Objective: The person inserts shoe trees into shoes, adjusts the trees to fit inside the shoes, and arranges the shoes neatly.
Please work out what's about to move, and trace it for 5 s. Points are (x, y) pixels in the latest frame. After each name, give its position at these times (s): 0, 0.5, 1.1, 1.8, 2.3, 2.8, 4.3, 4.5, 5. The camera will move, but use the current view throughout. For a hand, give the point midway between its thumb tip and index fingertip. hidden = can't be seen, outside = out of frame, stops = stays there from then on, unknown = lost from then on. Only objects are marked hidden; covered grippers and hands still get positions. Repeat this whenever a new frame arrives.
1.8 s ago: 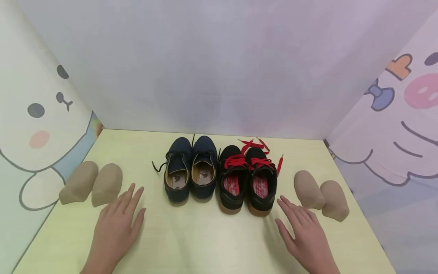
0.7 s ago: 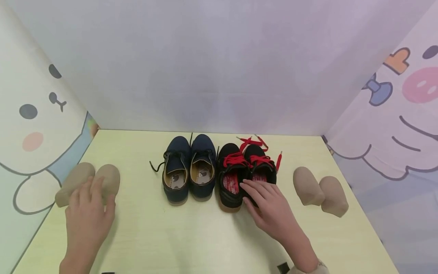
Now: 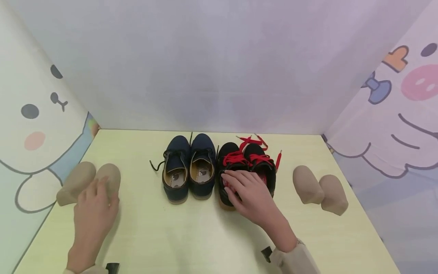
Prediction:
beige shoe tree: (108, 180) (108, 180) (110, 178) (112, 178) (116, 178) (121, 177) (145, 182) (149, 182) (160, 185)
left hand: (105, 188) (105, 188) (104, 189) (104, 189) (109, 190) (115, 188) (136, 190) (139, 191) (150, 192)
right hand: (224, 184) (207, 178) (195, 171) (185, 169) (180, 168) (177, 166) (173, 163) (173, 162) (174, 160)

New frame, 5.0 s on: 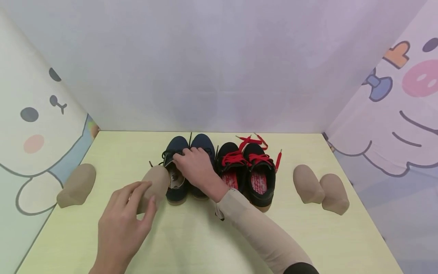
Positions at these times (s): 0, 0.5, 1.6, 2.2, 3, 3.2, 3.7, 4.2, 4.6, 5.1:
beige shoe tree: (155, 187) (164, 185) (173, 178) (173, 175) stops
left hand: (147, 193) (158, 191) (172, 179) (172, 177) (176, 173) (175, 173) (177, 175) (175, 173) (164, 178) (164, 180)

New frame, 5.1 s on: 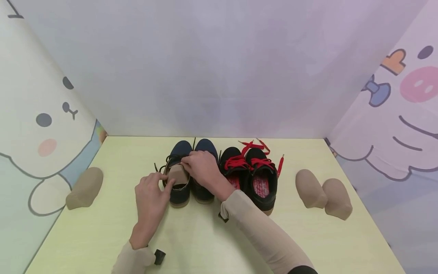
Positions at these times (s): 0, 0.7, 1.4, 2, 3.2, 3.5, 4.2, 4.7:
left hand: (168, 182) (167, 173) (171, 166) (173, 164) stops

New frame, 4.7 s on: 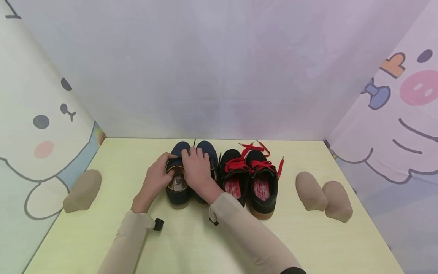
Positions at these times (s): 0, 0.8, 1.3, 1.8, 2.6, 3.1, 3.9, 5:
beige shoe tree: (83, 192) (83, 192) (83, 192) (83, 192) (83, 192) (83, 192) (86, 190) (101, 183)
left hand: (172, 165) (172, 166) (171, 167) (147, 179) (104, 193) (92, 197) (74, 198) (92, 195)
right hand: (183, 163) (183, 162) (183, 165) (192, 170) (208, 174) (210, 172) (207, 169) (207, 168)

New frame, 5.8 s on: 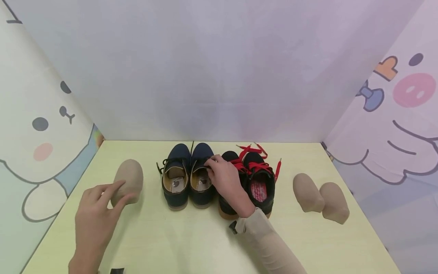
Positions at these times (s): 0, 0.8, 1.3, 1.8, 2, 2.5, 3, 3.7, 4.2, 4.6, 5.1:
beige shoe tree: (127, 182) (156, 178) (173, 176) (184, 184) (189, 186) (198, 190) (202, 188) (205, 186) (206, 184) (205, 182) (206, 180)
left hand: (124, 193) (160, 190) (175, 189) (184, 194) (189, 196) (200, 196) (207, 189) (212, 186) (211, 185) (208, 183) (208, 179)

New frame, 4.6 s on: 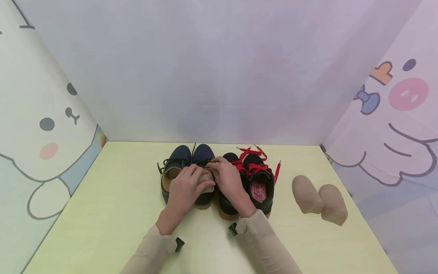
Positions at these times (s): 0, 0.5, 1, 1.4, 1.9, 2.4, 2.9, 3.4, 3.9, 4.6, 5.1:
left hand: (208, 182) (208, 179) (208, 177) (209, 177) (202, 177) (201, 177) (200, 178) (200, 171) (200, 168) (204, 165) (204, 167)

